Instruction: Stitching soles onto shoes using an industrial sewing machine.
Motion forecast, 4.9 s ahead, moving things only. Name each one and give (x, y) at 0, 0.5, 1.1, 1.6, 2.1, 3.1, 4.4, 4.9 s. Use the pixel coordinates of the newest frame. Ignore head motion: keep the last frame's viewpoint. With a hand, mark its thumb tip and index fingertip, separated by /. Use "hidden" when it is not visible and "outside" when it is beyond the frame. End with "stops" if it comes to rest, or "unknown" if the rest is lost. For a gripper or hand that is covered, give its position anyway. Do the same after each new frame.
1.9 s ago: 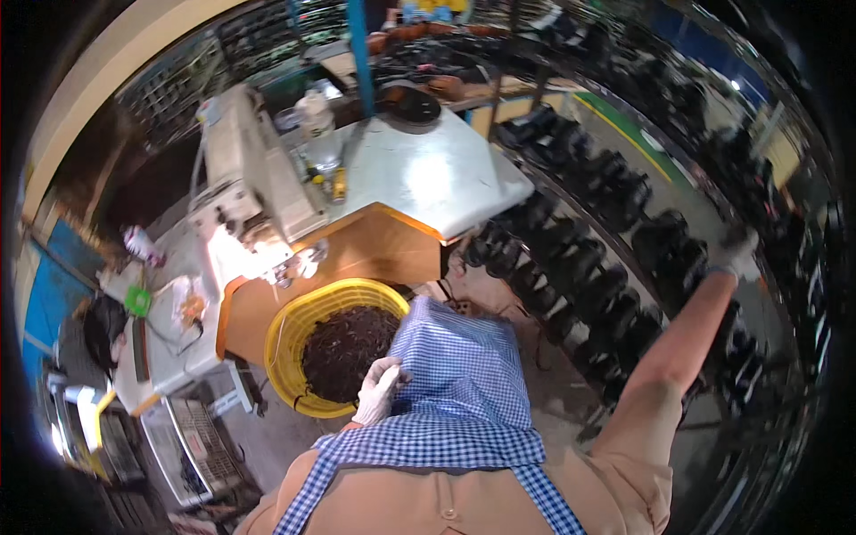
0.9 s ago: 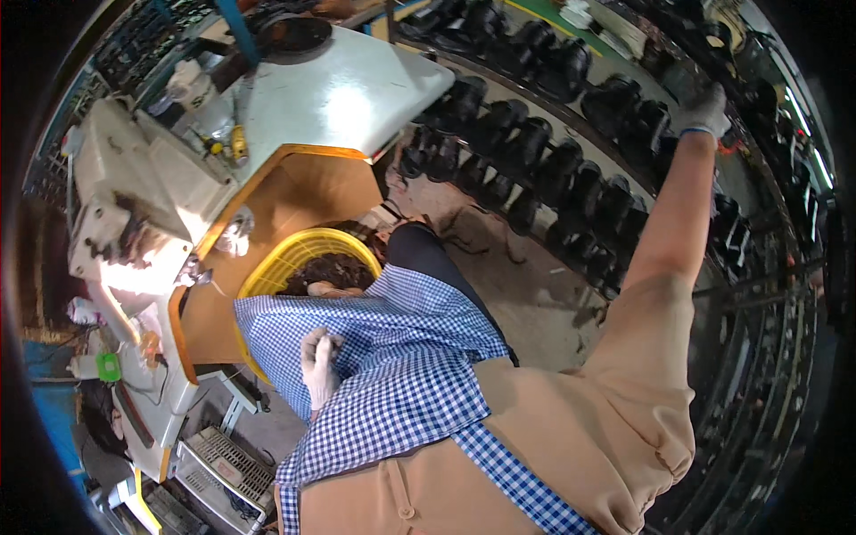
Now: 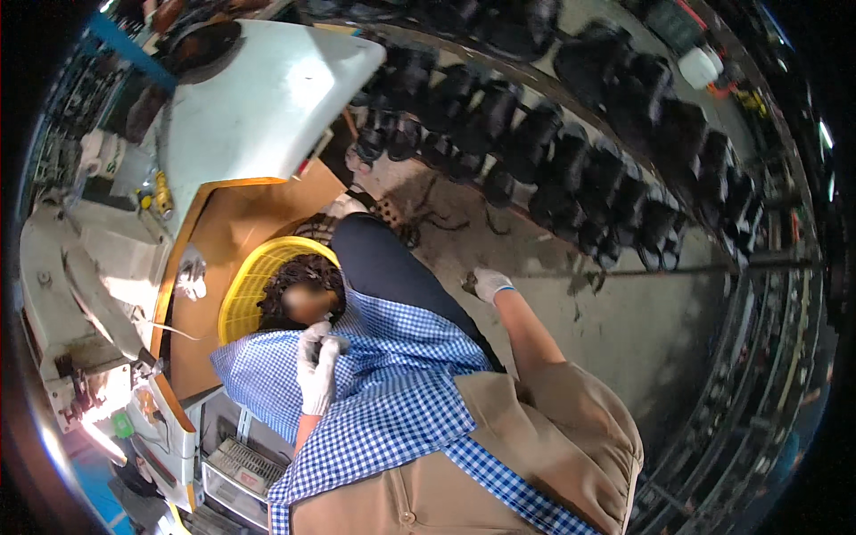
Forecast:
black strap sandal: hidden hidden (403, 139) (400, 115) (431, 182) (278, 248) (253, 347) (250, 327)
black strap sandal: hidden hidden hidden (365, 157) (391, 188) (253, 104) stops
left hand: (331, 342)/(327, 328) (324, 347)/(322, 338) (323, 340)/(325, 335) (321, 347)/(322, 339) (321, 346)/(324, 337) (272, 347)/(279, 326) (223, 418)/(226, 357) (236, 401)/(223, 342)
right hand: (468, 285)/(473, 280) (378, 132)/(383, 108) (384, 93)/(397, 85) (365, 148)/(371, 125) (451, 204)/(447, 189) (315, 248)/(305, 222) (311, 304)/(291, 295) (307, 261)/(288, 245)

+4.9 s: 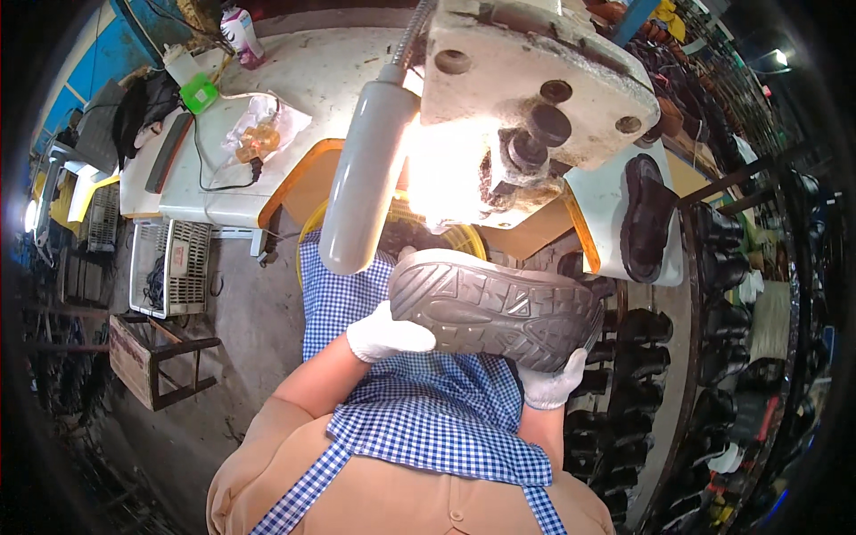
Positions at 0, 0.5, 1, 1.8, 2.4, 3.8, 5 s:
black strap sandal: (495, 310) (528, 290) (505, 294) (394, 270) (418, 290) (481, 269) (415, 269)
left hand: (427, 337)/(456, 277) (453, 330)/(483, 248) (417, 275)/(439, 235) (289, 297)/(320, 242) (395, 258)/(413, 233) (351, 240)/(349, 213) (299, 233)/(311, 216)
right hand: (588, 352)/(561, 306) (595, 346)/(590, 295) (571, 352)/(578, 300) (431, 305)/(444, 234) (426, 293)/(402, 248) (616, 287)/(587, 219) (414, 298)/(419, 238)

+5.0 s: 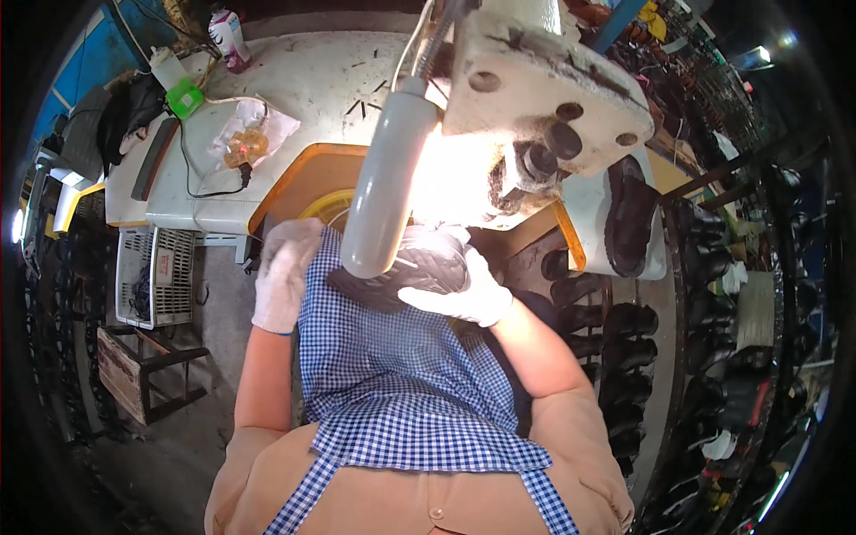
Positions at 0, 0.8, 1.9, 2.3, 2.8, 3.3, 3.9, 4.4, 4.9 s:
black strap sandal: (408, 272) (448, 268) (445, 257) (473, 280) (613, 242) (584, 182) stops
black strap sandal: (630, 217) (630, 217) (630, 217) (630, 217) (630, 217) (633, 212) (577, 334) (464, 326) (522, 280)
thin black trimming strip: hidden hidden hidden hidden (427, 301) (395, 327) hidden hidden hidden
left hand: (290, 238)/(301, 221) (458, 293)/(442, 233) (432, 275)/(423, 233) (400, 278)/(406, 246) (413, 293)/(419, 280) (391, 300)/(397, 293) (441, 341)/(467, 290) (375, 342)/(417, 275) (457, 321)/(491, 244)
right hand: (409, 299)/(411, 241) (442, 294)/(474, 243) (466, 284)/(466, 223) (534, 279)/(582, 237) (614, 306)/(632, 289) (597, 267)/(623, 240) (660, 383)/(662, 350) (526, 358)/(521, 299) (574, 327)/(584, 271)

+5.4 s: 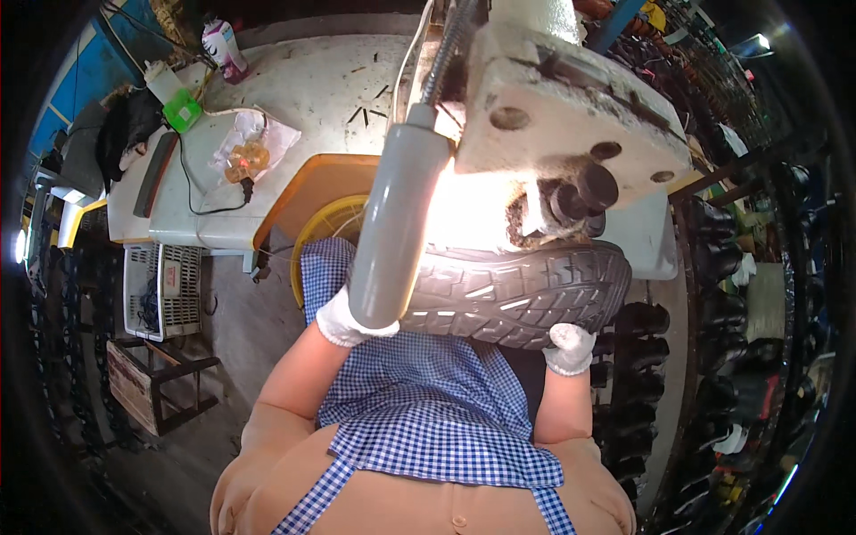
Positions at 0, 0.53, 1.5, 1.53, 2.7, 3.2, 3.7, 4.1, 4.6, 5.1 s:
black strap sandal: (502, 294) (395, 284) (455, 293) (455, 294) (498, 294) (432, 287) (423, 283) (458, 263) (525, 286) (485, 333)
left hand: (406, 308)/(417, 234) (292, 308)/(322, 238) (416, 276)/(411, 249) (417, 278)/(412, 250) (384, 276)/(394, 252) (304, 254)/(319, 235) (329, 266)/(338, 241) (456, 295)/(443, 244) (422, 286)/(438, 258) (435, 285)/(455, 276)
right hand: (545, 337)/(570, 276) (413, 326)/(415, 270) (477, 315)/(492, 270) (474, 313)/(488, 274) (585, 266)/(566, 232) (439, 305)/(448, 255) (420, 308)/(421, 258) (468, 306)/(478, 241) (626, 295)/(617, 273) (546, 398)/(519, 381)

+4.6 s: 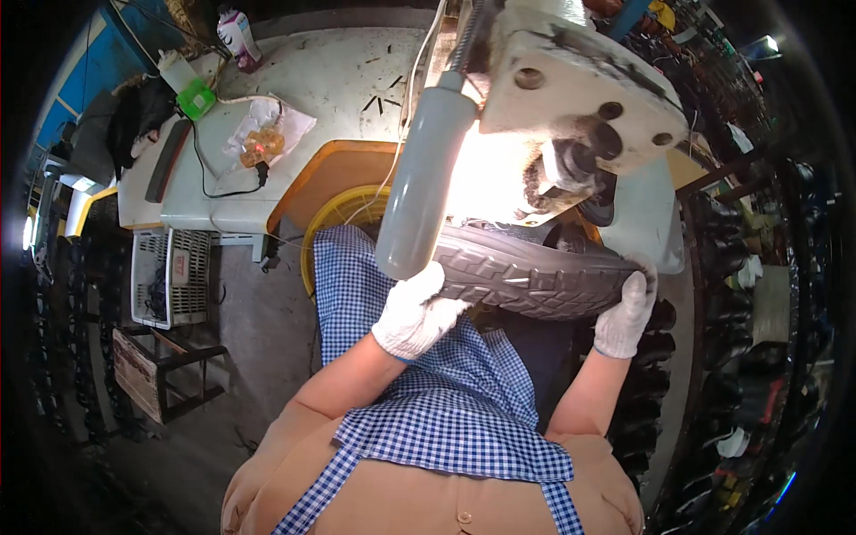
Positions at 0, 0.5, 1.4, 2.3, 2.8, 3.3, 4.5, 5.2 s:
black strap sandal: (601, 203) (601, 203) (590, 170) (619, 267) (582, 265) (582, 265) (582, 265) hidden
black strap sandal: (535, 274) (491, 321) (606, 180) (638, 285) (620, 280) stops
black strap sandal: hidden (653, 318) (653, 318) (653, 318) (651, 315) (620, 322) (649, 218) (649, 218)
black strap sandal: hidden (646, 348) (646, 348) (646, 348) (649, 351) (620, 355) (514, 320) (487, 312)
thin black trimming strip: hidden hidden (432, 318) (455, 322) (467, 322) (451, 332) hidden hidden
left hand: (435, 267)/(450, 243) (447, 268)/(466, 261) (429, 304)/(427, 295) (455, 312)/(449, 309) (465, 312)/(460, 309) (457, 314)/(462, 309) (417, 285)/(438, 275) (411, 339)/(453, 264)
right hand: (634, 282)/(625, 261) (554, 385)/(528, 368) (594, 215)/(602, 224) (640, 275)/(640, 283) (632, 323)/(650, 329) (600, 332)/(616, 332) (565, 334)/(555, 317) (575, 354)/(545, 309)

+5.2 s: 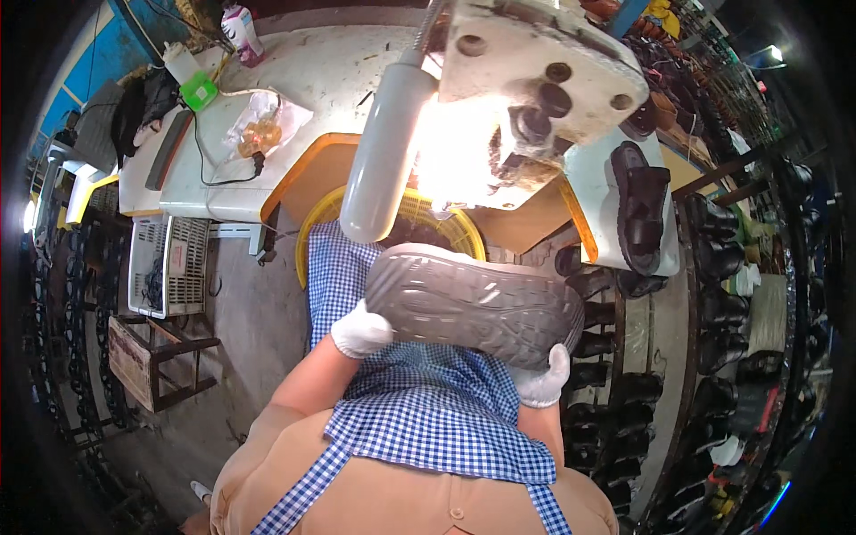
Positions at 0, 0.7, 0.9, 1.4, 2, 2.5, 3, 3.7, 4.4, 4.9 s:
black strap sandal: (473, 305) (501, 268) (460, 262) (383, 256) (409, 286) (439, 283) (450, 249) (469, 255) (425, 253) (471, 257)
left hand: (392, 324)/(439, 254) (421, 293)/(449, 219) (379, 235)/(407, 214) (284, 295)/(314, 241) (402, 243)/(415, 219) (421, 250)/(426, 230) (422, 237)/(406, 203) (326, 212)/(338, 195) (366, 248)/(376, 201) (447, 264)/(440, 225)
right hand: (562, 350)/(534, 305) (584, 325)/(575, 278) (528, 308)/(539, 279) (436, 283)/(444, 223) (433, 267)/(420, 228) (470, 267)/(490, 222) (478, 247)/(499, 203) (498, 290)/(494, 229) (435, 281)/(438, 237) (532, 280)/(527, 255)

